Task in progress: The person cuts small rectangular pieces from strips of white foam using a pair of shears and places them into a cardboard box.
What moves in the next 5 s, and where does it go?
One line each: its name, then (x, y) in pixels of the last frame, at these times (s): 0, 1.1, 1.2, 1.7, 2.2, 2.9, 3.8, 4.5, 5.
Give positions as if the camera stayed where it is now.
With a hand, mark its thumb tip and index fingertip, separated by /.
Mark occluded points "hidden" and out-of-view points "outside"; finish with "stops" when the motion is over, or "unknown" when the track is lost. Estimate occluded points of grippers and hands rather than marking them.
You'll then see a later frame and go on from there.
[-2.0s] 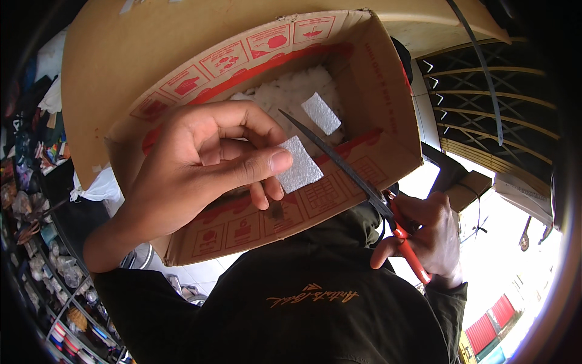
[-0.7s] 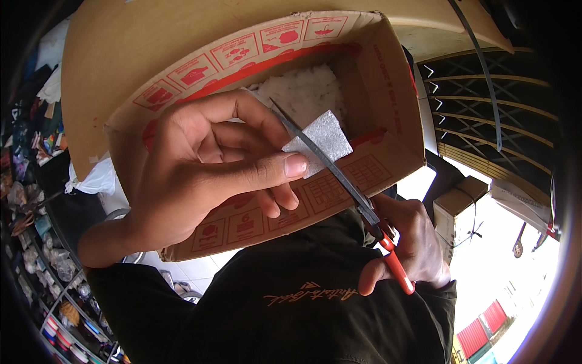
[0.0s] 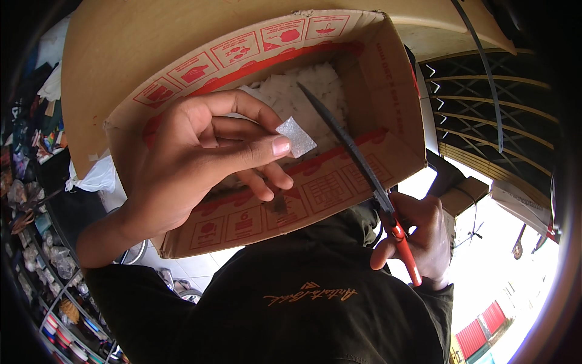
red-handled shears: (378, 193) (407, 175) (406, 178) (406, 188) (386, 206) (375, 203) (385, 206) (367, 206) (368, 202)
rectangular white foam strip: hidden outside outside outside (320, 130) (313, 152) (299, 120) (306, 139) (300, 151)
left hand: (282, 148)/(278, 134) outside outside outside (284, 133)/(281, 133) (290, 153)/(289, 151) (273, 120)/(258, 112) (271, 137)/(254, 121) (273, 137)/(258, 122)
right hand: (359, 266)/(399, 232) (383, 220)/(394, 219) (384, 221)/(393, 219) (400, 265)/(399, 213) (366, 304)/(386, 208) (364, 292)/(401, 235) (377, 308)/(390, 218) (367, 306)/(370, 220) (360, 289)/(390, 236)

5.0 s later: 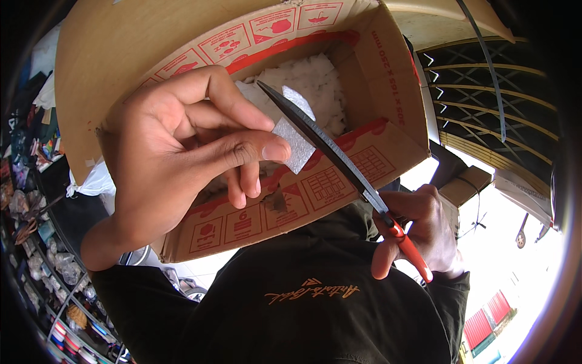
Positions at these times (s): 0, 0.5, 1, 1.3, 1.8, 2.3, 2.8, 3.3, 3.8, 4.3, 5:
red-handled shears: (369, 195) (387, 200) (376, 196) (367, 198) (367, 194) (429, 167) (420, 165) (420, 161) (419, 163) (416, 161) (410, 198)
rectangular white foam strip: (294, 146) (302, 127) (304, 116) (318, 135) (297, 139) hidden hidden hidden hidden hidden hidden
left hand: (265, 132)/(248, 118) (272, 119)/(276, 105) (273, 130)/(269, 109) (284, 151)/(278, 134) (280, 142)/(269, 133) (211, 107)/(222, 89) outside outside outside outside outside
right hand: (364, 286)/(393, 229) (379, 313)/(374, 210) (370, 309)/(372, 208) (371, 312)/(371, 211) (354, 276)/(390, 231) (421, 228)/(413, 194) (424, 211)/(419, 194) (431, 213)/(416, 190) (430, 205)/(408, 207) (420, 208)/(403, 199) (399, 310)/(400, 221)

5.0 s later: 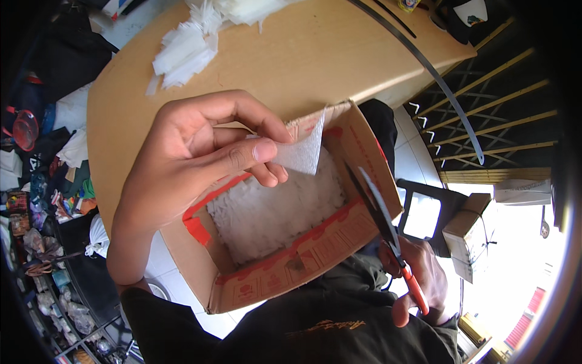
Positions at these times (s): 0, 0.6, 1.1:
red-handled shears: (394, 244) (377, 254) (380, 255)
white foam strip with pointed corner: (300, 153) (298, 222) (299, 223)
left hand: (268, 145)/(273, 138) (264, 194)/(255, 177) (273, 203)/(254, 168)
right hand: (398, 328)/(394, 264) (380, 332)/(391, 268) (389, 330)/(397, 270)

